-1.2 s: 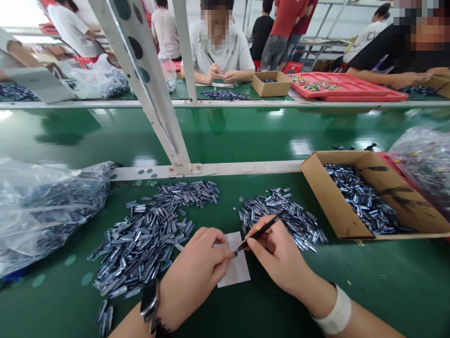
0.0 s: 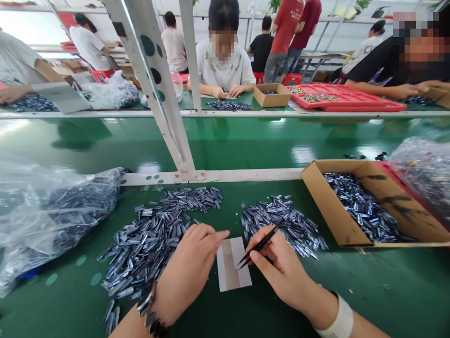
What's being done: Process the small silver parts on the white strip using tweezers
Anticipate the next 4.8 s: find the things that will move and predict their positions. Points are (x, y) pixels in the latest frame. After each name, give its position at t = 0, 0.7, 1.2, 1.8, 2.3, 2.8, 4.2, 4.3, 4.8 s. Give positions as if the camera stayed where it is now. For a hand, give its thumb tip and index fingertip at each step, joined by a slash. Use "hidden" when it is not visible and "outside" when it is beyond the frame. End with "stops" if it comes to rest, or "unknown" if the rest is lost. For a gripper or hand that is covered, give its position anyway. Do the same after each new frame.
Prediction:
left hand: (216, 241)/(229, 238) (221, 262)/(228, 270) (224, 260)/(230, 269) (224, 261)/(230, 270) (224, 260)/(230, 269) (227, 261)/(233, 271) (220, 262)/(227, 267) (224, 267)/(231, 270) (226, 265)/(230, 270)
right hand: (253, 250)/(254, 247) (250, 247)/(252, 245) (248, 247)/(250, 245) (250, 239)/(256, 237) (249, 240)/(254, 238) (249, 244)/(254, 241) (249, 248)/(252, 245) (248, 250)/(251, 247) (250, 252)/(251, 248)

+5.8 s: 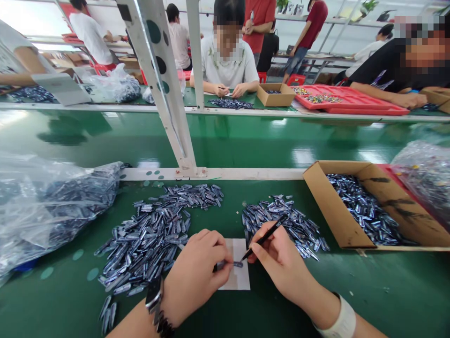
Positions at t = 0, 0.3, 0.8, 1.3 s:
black tweezers: (263, 239) (264, 239) (267, 242) (322, 225)
left hand: (225, 262)/(230, 270) (224, 262)/(229, 270) (224, 267)/(234, 274) (225, 266)/(238, 266)
right hand: (253, 240)/(258, 240) (252, 242)/(257, 241) (256, 246)/(260, 243) (298, 221)/(305, 221)

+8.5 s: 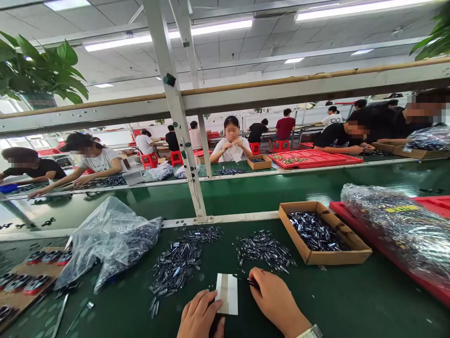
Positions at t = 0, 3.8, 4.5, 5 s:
black tweezers: (250, 282) hidden hidden (267, 265)

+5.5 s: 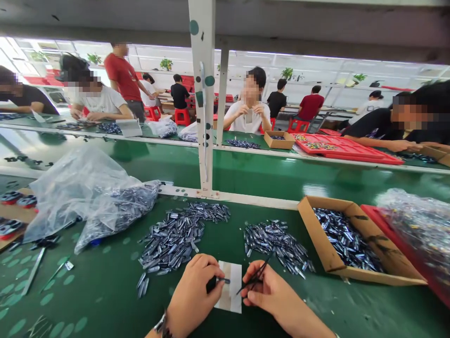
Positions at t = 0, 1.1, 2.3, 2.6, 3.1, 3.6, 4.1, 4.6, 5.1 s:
black tweezers: (254, 276) (257, 261) (251, 269) (249, 269) (249, 271) (252, 266) (255, 265) stops
small silver-blue part: (224, 281) (226, 279) (228, 287) (229, 288) stops
left hand: (217, 281)/(224, 281) (218, 280)/(224, 282) (219, 286)/(227, 289) stops
right hand: (246, 290)/(249, 278) (252, 263)/(257, 256) (242, 276)/(251, 250) (240, 278)/(249, 250) (240, 280)/(247, 257) (243, 273)/(251, 256) (245, 269)/(253, 253) stops

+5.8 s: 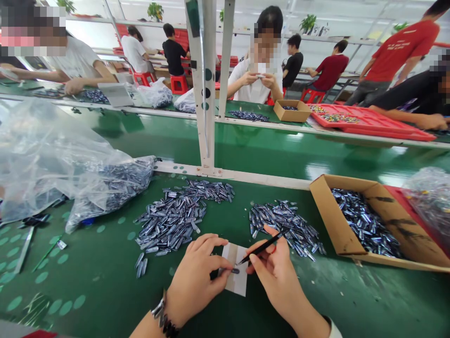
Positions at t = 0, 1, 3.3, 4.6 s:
white strip card: (234, 269) (232, 263) (233, 257) (234, 269)
left hand: (219, 269)/(233, 270) (211, 267)/(233, 263) (215, 261)/(225, 262) (219, 266)/(228, 270)

